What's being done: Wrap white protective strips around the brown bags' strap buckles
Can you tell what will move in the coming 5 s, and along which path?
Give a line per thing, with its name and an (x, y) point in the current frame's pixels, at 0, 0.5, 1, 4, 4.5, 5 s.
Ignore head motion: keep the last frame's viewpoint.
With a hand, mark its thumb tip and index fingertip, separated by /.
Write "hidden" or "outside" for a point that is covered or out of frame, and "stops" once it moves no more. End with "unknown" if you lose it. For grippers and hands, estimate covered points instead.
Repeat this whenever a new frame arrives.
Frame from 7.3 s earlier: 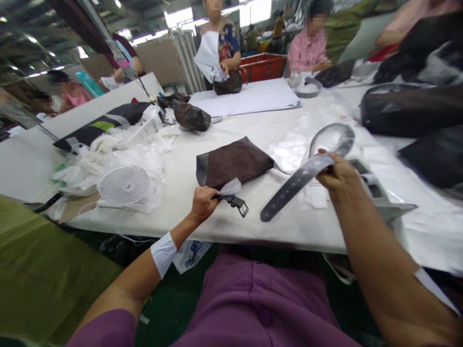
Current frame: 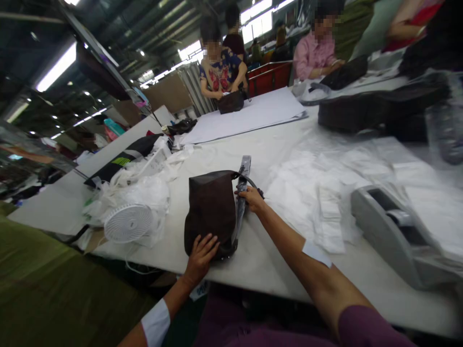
brown bag with dark strap: (212, 212) (207, 207) (208, 210) hidden (257, 204) (229, 213)
left hand: (207, 255)/(220, 247) (200, 250)/(213, 238) (236, 238)/(232, 223) unknown
right hand: (237, 196)/(237, 190) (247, 210)/(248, 208) (225, 226)/(232, 217) unknown

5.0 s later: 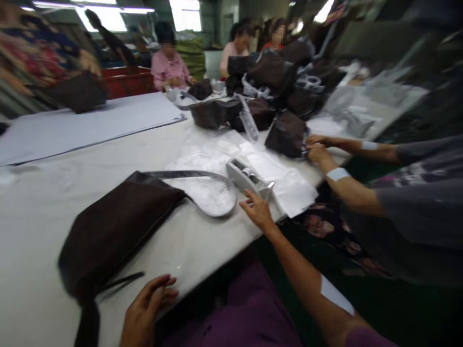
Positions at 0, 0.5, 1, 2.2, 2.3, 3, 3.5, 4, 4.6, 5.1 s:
brown bag with dark strap: (119, 231) (126, 217) (120, 224) (122, 225) (122, 228) (119, 232) stops
white protective strip: hidden hidden hidden hidden hidden (206, 212) (197, 229) (189, 251) (211, 255) (224, 246)
right hand: (239, 202)/(242, 189) (231, 187)/(227, 177) (208, 148)/(202, 139) (230, 210)/(228, 208) (228, 213)/(228, 209) (214, 215)/(214, 208) (209, 225)/(211, 225) (202, 239)/(203, 229) (204, 246)/(210, 247) (219, 238)/(227, 241)

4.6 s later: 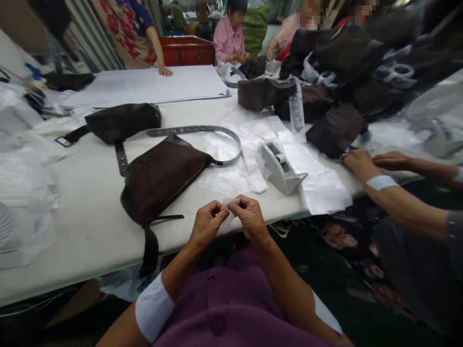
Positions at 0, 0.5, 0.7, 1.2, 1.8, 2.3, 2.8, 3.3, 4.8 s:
white protective strip: (230, 214) (244, 210) (244, 216) (239, 231) (234, 230) (228, 236) (230, 243) (226, 257) (205, 244)
left hand: (227, 210)/(223, 212) (225, 236)/(217, 245) (238, 214)/(233, 200) (235, 219)/(231, 221) (235, 220)/(234, 219) (236, 221)/(228, 227) (233, 230)/(231, 229) (165, 216)/(162, 219) (186, 223)/(187, 223)
right hand: (227, 204)/(230, 208) (240, 203)/(247, 208) (240, 211)/(246, 205) (233, 225)/(242, 204) (239, 224)/(242, 203) (243, 217)/(238, 207) (244, 217)/(241, 219) (230, 217)/(229, 219) (199, 227)/(198, 229)

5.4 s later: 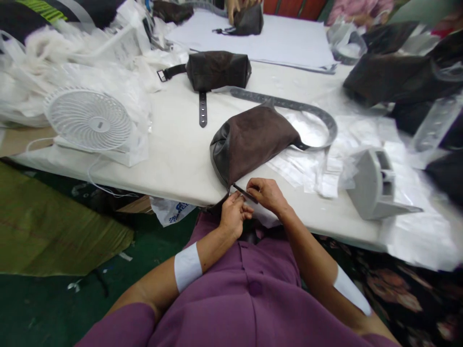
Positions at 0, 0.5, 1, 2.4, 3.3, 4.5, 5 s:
brown bag with dark strap: (253, 142) (249, 138) (251, 143) (245, 152) (243, 151) stops
white protective strip: (262, 212) (249, 208) (248, 221) (229, 223) (230, 223) (222, 221) (218, 221)
left hand: (249, 198)/(247, 192) (237, 184)/(232, 189) (238, 194)/(233, 201) (217, 197)/(213, 202) (218, 198)/(214, 198) (213, 196)/(210, 200) (212, 198)/(208, 200)
right hand: (250, 190)/(248, 193) (235, 174)/(236, 174) (231, 190)/(233, 195) (217, 191)/(217, 195) (216, 194)/(216, 198) (214, 202)/(211, 195) (213, 196)/(211, 196)

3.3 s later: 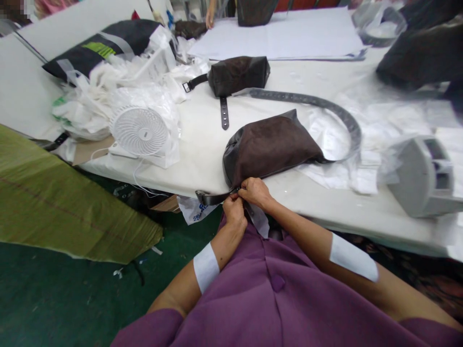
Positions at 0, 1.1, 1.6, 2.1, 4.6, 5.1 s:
brown bag with dark strap: (271, 147) (271, 147) (270, 148) (268, 149) (282, 148) (281, 133)
white protective strip: (258, 218) (251, 216) (247, 215) (256, 227) hidden (265, 207)
right hand: (243, 190)/(243, 194) (243, 197)/(239, 191) (241, 192)/(238, 192) (240, 195)/(240, 194) (253, 189)/(244, 184) (257, 175)/(258, 174)

